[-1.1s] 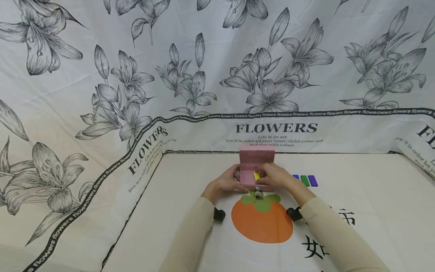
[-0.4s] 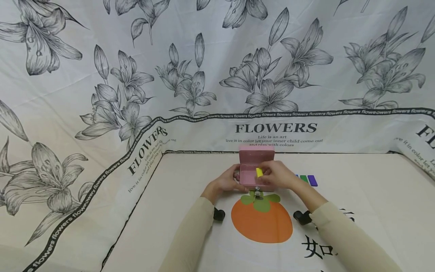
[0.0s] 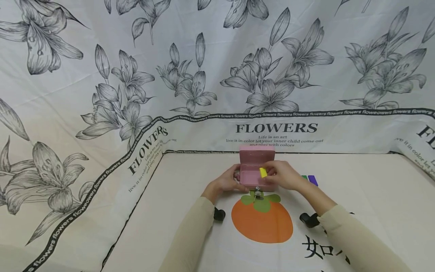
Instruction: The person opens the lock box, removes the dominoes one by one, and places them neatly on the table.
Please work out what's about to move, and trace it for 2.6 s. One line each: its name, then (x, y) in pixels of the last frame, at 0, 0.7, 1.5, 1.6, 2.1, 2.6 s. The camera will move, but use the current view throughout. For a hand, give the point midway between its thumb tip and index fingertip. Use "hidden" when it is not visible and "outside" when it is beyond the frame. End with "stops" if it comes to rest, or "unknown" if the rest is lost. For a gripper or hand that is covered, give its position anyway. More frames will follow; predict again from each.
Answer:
yellow domino: (264, 172) (279, 175) (303, 173) (308, 174) (320, 176) (321, 178)
right hand: (269, 173) (283, 177) (306, 175) (311, 175) (324, 178) (326, 179)

